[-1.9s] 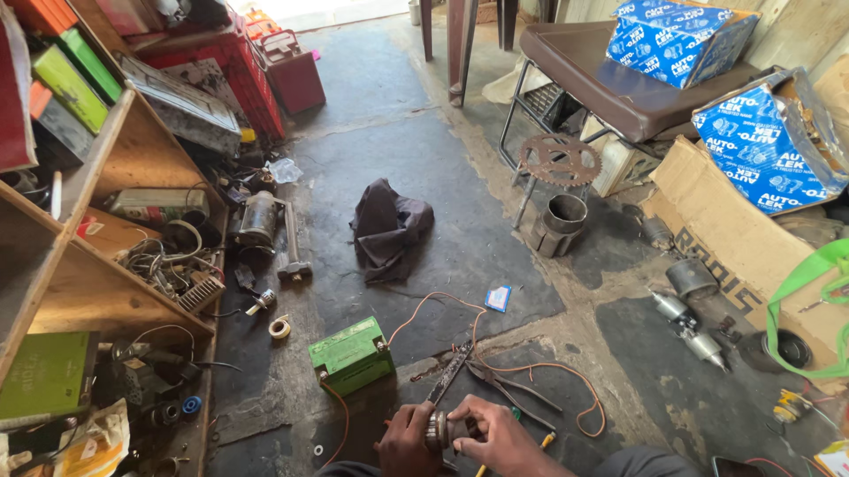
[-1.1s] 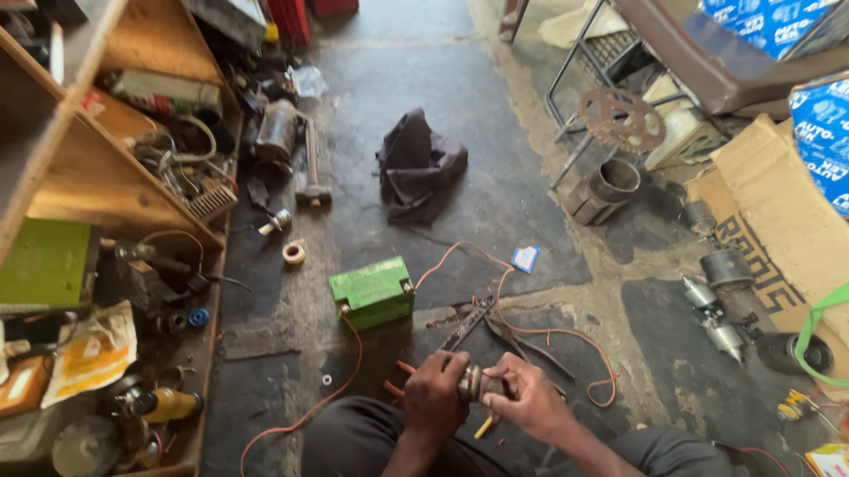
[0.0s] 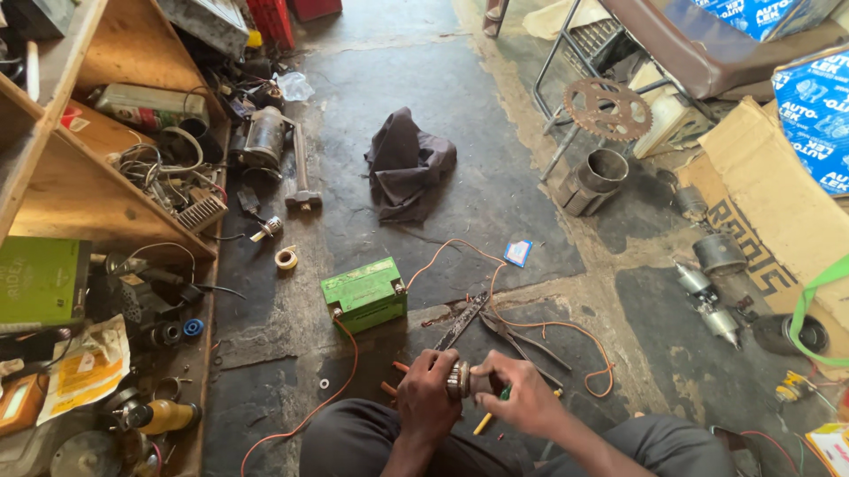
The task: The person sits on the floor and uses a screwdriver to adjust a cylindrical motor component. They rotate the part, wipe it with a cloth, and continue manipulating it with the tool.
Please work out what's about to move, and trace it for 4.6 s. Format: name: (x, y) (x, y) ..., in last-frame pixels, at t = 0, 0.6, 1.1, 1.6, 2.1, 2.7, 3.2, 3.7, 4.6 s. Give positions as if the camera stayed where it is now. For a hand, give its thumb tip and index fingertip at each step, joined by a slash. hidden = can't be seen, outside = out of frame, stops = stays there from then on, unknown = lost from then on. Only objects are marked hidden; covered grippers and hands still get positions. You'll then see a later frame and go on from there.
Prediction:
cylindrical metal motor armature: (458, 379) (462, 380) (463, 379) (464, 380) (465, 381) (460, 398) (464, 402) (475, 378) (571, 359)
small piece of emery cloth: (480, 382) (482, 385) (482, 386) (482, 385) (482, 382) (477, 398) (481, 403) (494, 382) hidden
left hand: (453, 382)/(455, 353) (455, 382)/(458, 355) (456, 385)/(458, 353) (453, 381)/(458, 353) (450, 382)/(457, 354) (456, 397)/(455, 374) (479, 406)/(466, 378) (467, 375)/(476, 356) (535, 346)/(550, 323)
right hand: (477, 398)/(480, 373) (486, 367)/(483, 377) (482, 371)/(483, 377) (482, 374)/(483, 375) (483, 377)/(486, 370) (475, 397)/(481, 392) (485, 414)/(483, 391) (487, 397)/(494, 377) (514, 388)/(509, 359)

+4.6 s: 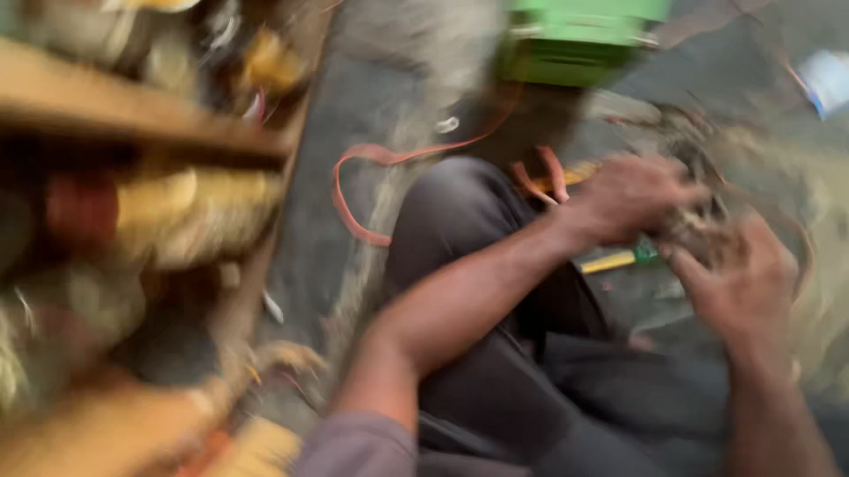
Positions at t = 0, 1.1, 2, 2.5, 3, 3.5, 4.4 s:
cylindrical metal motor armature: (690, 219) (536, 182) (535, 183) (545, 178) (540, 179) (546, 185) (554, 194)
small piece of emery cloth: hidden (555, 195) (554, 196) (560, 199) (558, 199) (564, 208) (565, 209)
left hand: (663, 189)/(713, 167) (523, 176)/(540, 161) (526, 176)/(547, 156) (548, 166)/(564, 147) (542, 171)/(561, 150) (556, 175)/(570, 155) (557, 186)/(578, 166)
right hand: (577, 222)/(589, 188) (549, 203)/(554, 181) (542, 211)/(560, 184) (572, 189)/(560, 187) (553, 206)/(567, 186) (563, 206)/(567, 184) (534, 229)/(540, 218)

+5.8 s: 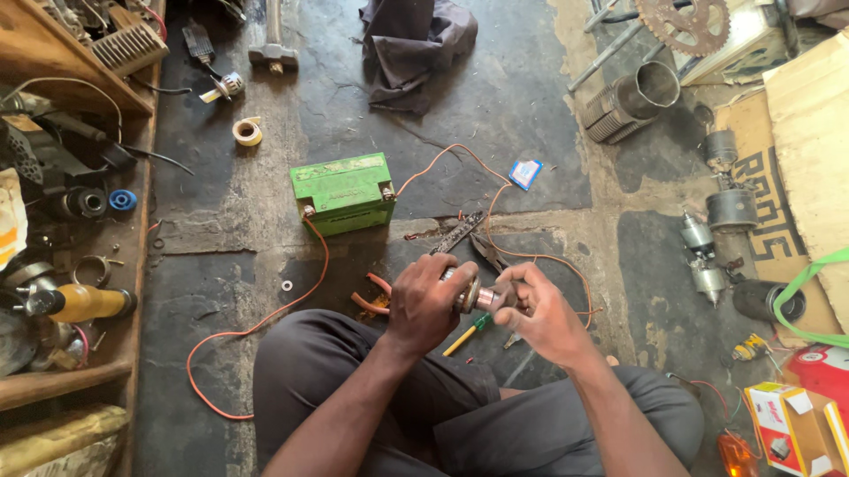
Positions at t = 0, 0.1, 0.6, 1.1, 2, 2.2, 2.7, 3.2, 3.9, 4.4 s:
cylindrical metal motor armature: (467, 293) (466, 292) (468, 295) (468, 297) (469, 293) (468, 293) (464, 297) (458, 302) (455, 310) (451, 303)
small piece of emery cloth: (504, 295) (506, 306) (485, 313) (487, 308) (486, 304) (484, 304) (485, 306) (478, 311) (476, 318) (471, 310)
left hand: (459, 287)/(473, 267) (459, 287)/(472, 266) (459, 286)/(472, 269) (465, 290)/(476, 272) (463, 287)/(474, 270) (462, 285)/(473, 268) (458, 298)/(470, 272) (454, 306)/(466, 280) (450, 315)/(465, 289) (450, 308)/(461, 281)
right hand: (494, 319)/(497, 280) (502, 307)/(493, 283) (493, 287)/(484, 290) (496, 281)/(488, 289) (492, 296)/(483, 289) (494, 294)/(486, 290) (482, 317)/(483, 294) (475, 322)/(483, 301) (469, 319)/(475, 312) (467, 326)/(475, 313)

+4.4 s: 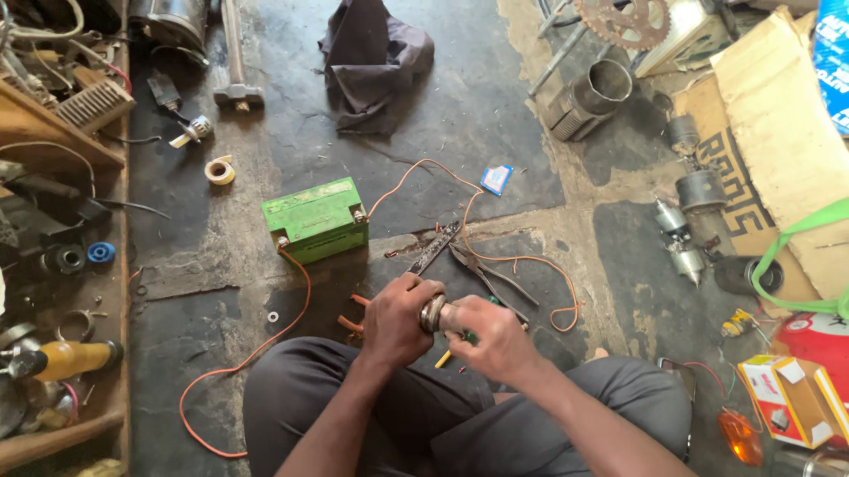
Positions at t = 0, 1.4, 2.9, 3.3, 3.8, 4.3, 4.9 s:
cylindrical metal motor armature: (432, 313) (443, 315) (439, 310) (437, 311) (437, 313) (436, 319) (444, 326)
right hand: (450, 334)/(456, 320) (458, 318)/(463, 310) (465, 307)/(459, 301) (455, 328)/(455, 305) (456, 334)/(456, 306) (454, 334)/(458, 316) (456, 335)/(459, 321)

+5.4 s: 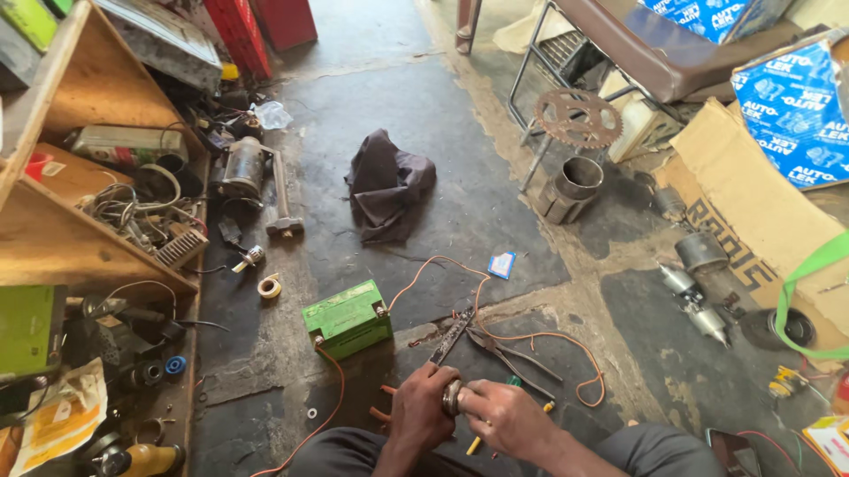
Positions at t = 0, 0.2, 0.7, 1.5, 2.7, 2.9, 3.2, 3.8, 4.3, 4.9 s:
right hand: (470, 420)/(464, 404) (472, 416)/(471, 396) (471, 396)/(474, 391) (473, 393)/(475, 392) (472, 405)/(477, 389) (475, 389)/(476, 392) (477, 388)/(480, 390) (476, 414)/(482, 393) (472, 407)/(480, 391) (475, 416)/(479, 396)

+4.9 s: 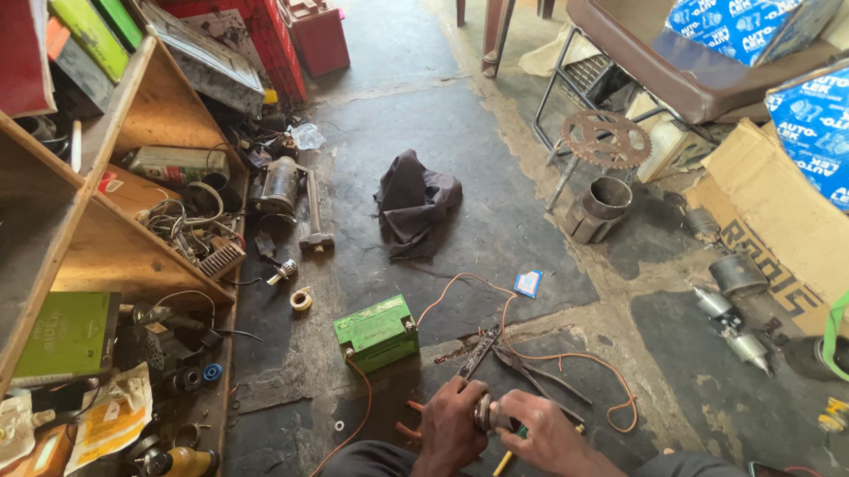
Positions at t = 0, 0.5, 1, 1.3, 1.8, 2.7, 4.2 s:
right hand: (501, 432)/(505, 412) (499, 423)/(502, 403) (505, 435)/(508, 416) (502, 426)/(506, 408) (499, 426)/(501, 395) (493, 428)/(499, 400) (493, 436)/(502, 410)

